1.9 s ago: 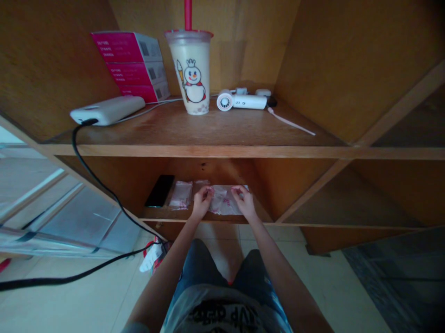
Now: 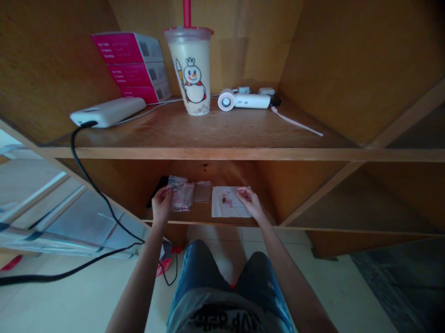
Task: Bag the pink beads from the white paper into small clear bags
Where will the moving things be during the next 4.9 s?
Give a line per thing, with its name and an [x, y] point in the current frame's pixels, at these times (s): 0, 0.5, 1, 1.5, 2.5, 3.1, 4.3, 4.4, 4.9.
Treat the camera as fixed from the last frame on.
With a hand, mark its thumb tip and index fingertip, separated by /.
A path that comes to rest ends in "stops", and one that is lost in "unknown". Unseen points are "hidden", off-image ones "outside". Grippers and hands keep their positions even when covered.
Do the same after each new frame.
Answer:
small clear plastic bag: [203, 191] [203, 191] [203, 191] [203, 191] [203, 191] [205, 191] [214, 196] [215, 196] [219, 199]
left hand: [173, 190]/[172, 187] [177, 194]/[171, 187] [193, 198]/[178, 186] [188, 195]/[180, 187] [208, 202]/[208, 203] [206, 200]/[207, 195] [203, 189]/[203, 185] [203, 190]/[203, 185] [228, 213]/[222, 191]
right hand: [238, 194]/[238, 191] [238, 196]/[237, 194] [237, 196]/[237, 195] [237, 197]/[236, 195] [237, 197]/[236, 195] [235, 201]/[233, 197] [226, 196]/[224, 198] stops

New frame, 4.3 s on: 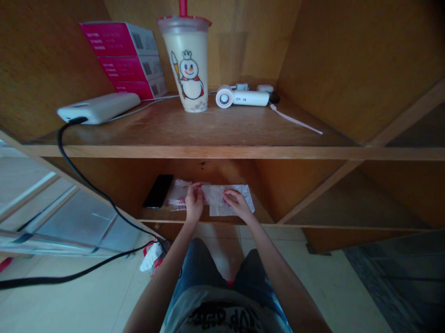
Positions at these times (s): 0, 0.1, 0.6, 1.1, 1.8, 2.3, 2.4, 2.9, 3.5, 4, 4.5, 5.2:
left hand: [200, 188]/[200, 184] [200, 189]/[200, 184] [225, 212]/[220, 190] [224, 209]/[219, 191] stops

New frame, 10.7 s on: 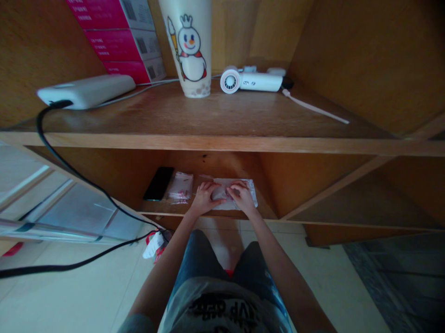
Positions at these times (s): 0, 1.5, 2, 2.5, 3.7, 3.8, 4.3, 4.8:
left hand: [225, 201]/[221, 187] [225, 200]/[220, 185] [225, 200]/[220, 185] [225, 200]/[220, 185] [217, 186]/[217, 187] [217, 186]/[217, 187] [216, 187]/[217, 188] [219, 189]/[218, 189]

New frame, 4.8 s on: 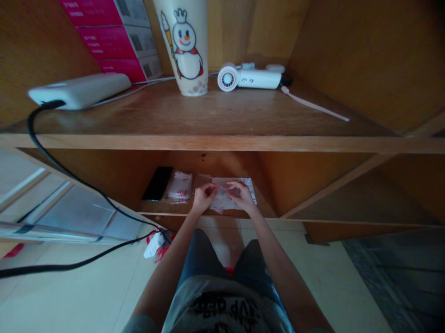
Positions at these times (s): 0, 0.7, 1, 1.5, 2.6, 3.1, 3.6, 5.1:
small clear plastic bag: [220, 199] [219, 202] [221, 202] [221, 202] [221, 199] [182, 182] [181, 184] [180, 186]
small clear plastic bag: [203, 179] [203, 179] [203, 179] [203, 179] [203, 179] [203, 179] [203, 179] [215, 197]
left hand: [218, 189]/[218, 189] [220, 191]/[221, 192] [222, 194]/[222, 193] [223, 194]/[224, 193] [219, 190]/[220, 188] [178, 174]/[178, 175] [174, 175]/[171, 171] [222, 199]/[217, 180]

